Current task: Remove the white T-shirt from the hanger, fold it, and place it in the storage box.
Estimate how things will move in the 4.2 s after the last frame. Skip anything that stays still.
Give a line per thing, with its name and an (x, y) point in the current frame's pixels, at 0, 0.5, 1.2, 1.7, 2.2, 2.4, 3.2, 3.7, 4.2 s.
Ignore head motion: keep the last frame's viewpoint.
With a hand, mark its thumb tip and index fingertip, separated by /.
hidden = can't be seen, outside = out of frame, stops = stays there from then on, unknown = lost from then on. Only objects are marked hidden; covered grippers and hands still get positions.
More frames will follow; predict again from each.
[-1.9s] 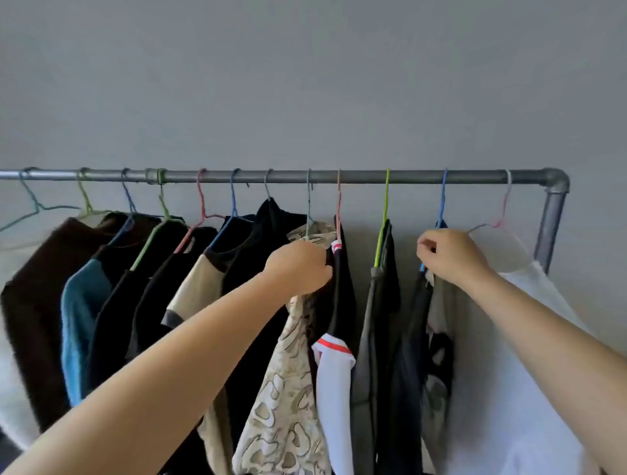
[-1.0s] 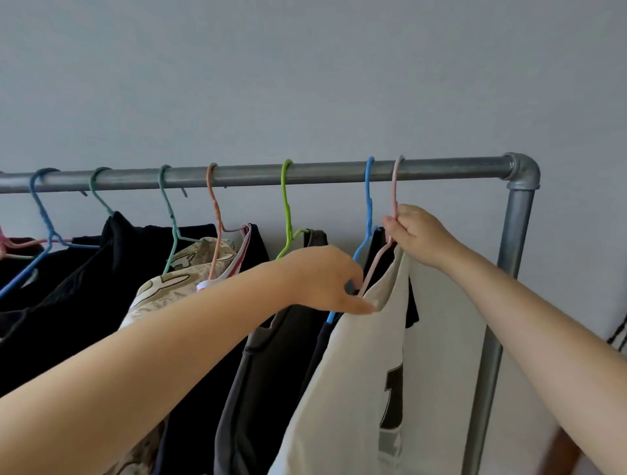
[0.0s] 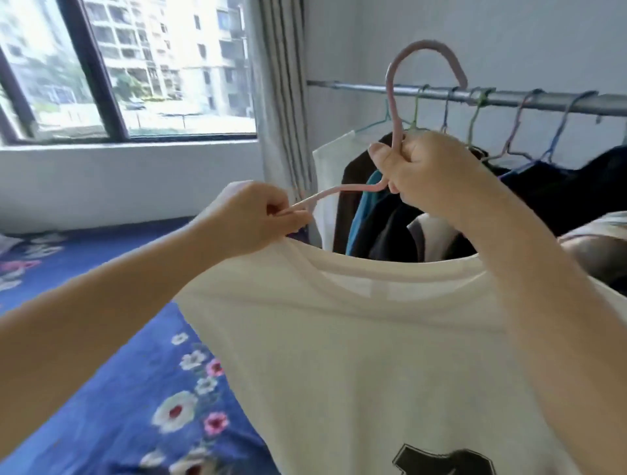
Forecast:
white printed T-shirt: (392, 382) (105, 286) (133, 225) (131, 249) (141, 252) (154, 259) (191, 336) (180, 331) (132, 276)
pale pink wire hanger: (392, 186) (169, 171) (160, 145) (165, 163) (235, 161) (235, 189) (267, 368) stops
left hand: (307, 208)/(271, 224) (99, 175)/(66, 192) (38, 131)/(42, 145) (111, 164)/(107, 177) (118, 175)/(126, 186) (147, 195)/(146, 204) (174, 300)/(169, 314) (145, 291)/(142, 300) (57, 254)/(59, 264)
right hand: (365, 136)/(384, 187) (179, 163)/(201, 185) (162, 142)/(179, 155) (195, 156)/(194, 166) (240, 170)/(239, 168) (227, 186)/(225, 188) (245, 351)/(253, 351) (201, 327)/(202, 328) (172, 235)/(168, 237)

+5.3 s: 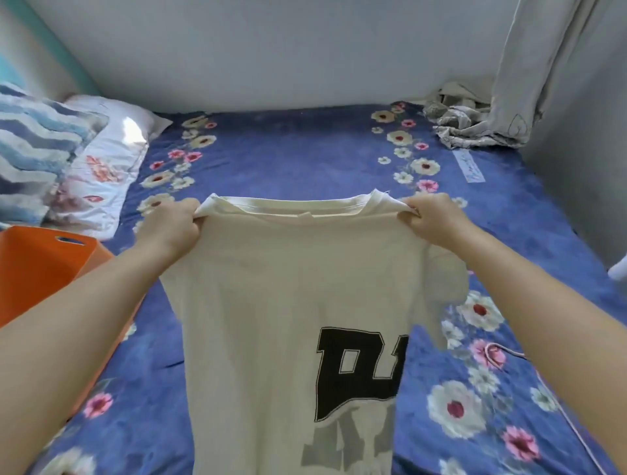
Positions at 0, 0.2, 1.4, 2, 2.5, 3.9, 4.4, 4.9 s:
white printed T-shirt: (299, 343) (299, 329) (297, 292) (294, 304) (295, 317) stops
left hand: (192, 213)/(191, 213) (207, 224)/(209, 230) (262, 230)/(251, 217) (300, 261)/(292, 251) (304, 270)/(298, 254) (202, 459)/(202, 428) (201, 442)/(215, 425) (233, 446)/(235, 424)
right hand: (403, 211)/(413, 224) (384, 216)/(386, 224) (344, 234)/(349, 226) (383, 261)/(387, 265) (405, 249)/(407, 241) (337, 446)/(339, 431) (350, 402)/(350, 406) (374, 428)/(369, 418)

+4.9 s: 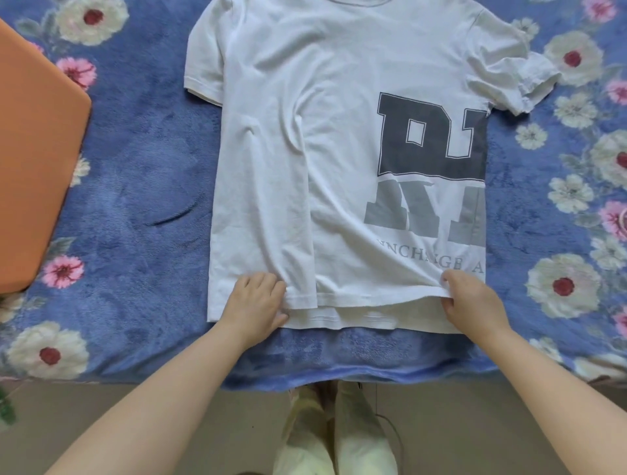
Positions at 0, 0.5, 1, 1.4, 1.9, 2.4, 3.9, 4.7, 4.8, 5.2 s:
white printed T-shirt: (351, 162) (356, 164) (354, 170) (353, 169) (354, 169) (344, 173) (368, 103) (357, 120) (353, 126) (355, 137)
left hand: (268, 319)/(269, 297) (208, 306)/(228, 300) (192, 320)/(205, 317) (205, 342)/(215, 327) (290, 234)/(290, 236) (361, 155)/(366, 154) (350, 66)/(334, 73) (396, 69)/(397, 67) (394, 73)/(397, 68) (392, 79)/(394, 74)
right hand: (456, 304)/(452, 294) (506, 314)/(485, 311) (500, 327)/(486, 325) (487, 346)/(479, 336) (437, 224)/(440, 232) (534, 87)/(533, 99) (455, 89)/(443, 93) (491, 17)/(468, 20) (473, 15)/(451, 27) (468, 18)/(465, 28)

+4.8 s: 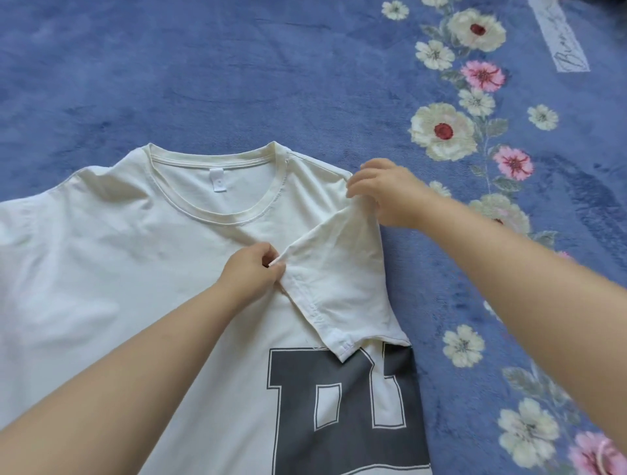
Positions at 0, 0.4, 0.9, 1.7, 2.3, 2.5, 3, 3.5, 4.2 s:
white printed T-shirt: (211, 377) (223, 377) (228, 381) (231, 423) (183, 398) (112, 411) (168, 393) (221, 384) (234, 384)
left hand: (279, 263)/(277, 267) (281, 264)/(277, 268) (279, 264)/(277, 261) outside outside outside outside outside/(34, 337) (19, 384)/(29, 379)
right hand: (367, 195)/(347, 197) (367, 183)/(367, 189) (329, 300)/(340, 269) (229, 340)/(233, 303) (81, 333)/(119, 293) (77, 332)/(117, 291) (66, 329)/(106, 285) (134, 232)/(119, 239) (95, 197)/(100, 179)

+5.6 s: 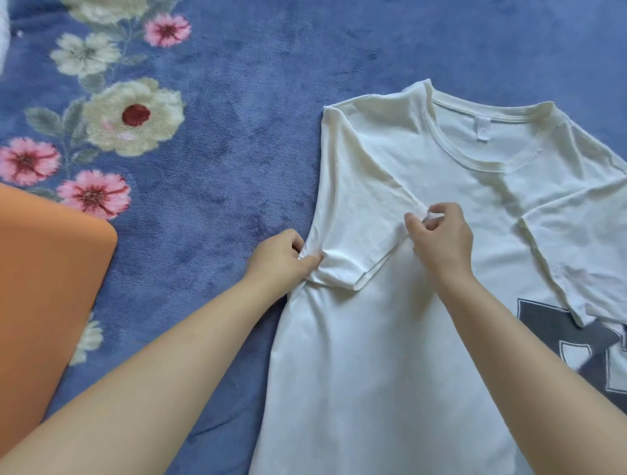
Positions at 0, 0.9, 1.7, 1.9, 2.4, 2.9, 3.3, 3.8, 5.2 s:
white printed T-shirt: (446, 328) (443, 337) (438, 339) (434, 345) (452, 326) (449, 349) (449, 349) (445, 358) outside
left hand: (321, 250)/(303, 253) (316, 256)/(316, 267) (311, 263)/(303, 269) (311, 270)/(305, 270) (313, 287)/(305, 265) (246, 328)/(246, 315) outside outside (314, 381)/(339, 400)
right hand: (407, 211)/(425, 204) (433, 195)/(427, 195) (312, 157)/(324, 118) (315, 158)/(332, 120) (373, 285)/(375, 236) (424, 415)/(421, 372) outside outside outside

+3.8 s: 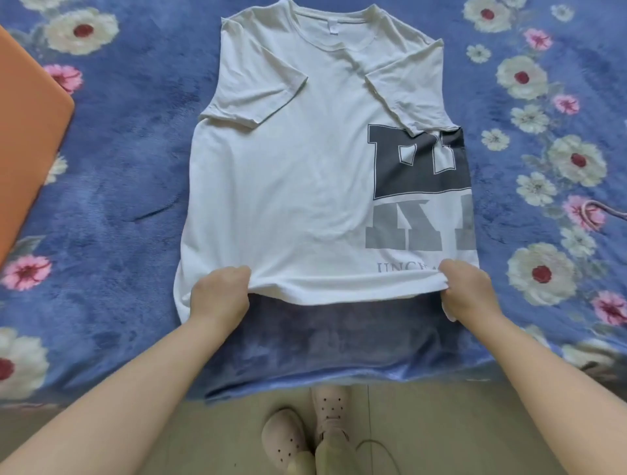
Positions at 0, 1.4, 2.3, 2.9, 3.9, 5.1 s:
white printed T-shirt: (328, 176) (345, 213) (341, 210) (342, 211) (329, 146) (315, 124)
left hand: (227, 290)/(240, 288) (197, 115)/(214, 125) (233, 99)/(232, 107) (243, 126)/(201, 109) (223, 86)/(226, 74) (269, 83)/(252, 67)
right hand: (456, 278)/(446, 281) (519, 145)/(516, 152) (465, 142)/(460, 147) (409, 142)/(437, 140) (389, 80)/(396, 76) (410, 24)/(412, 20)

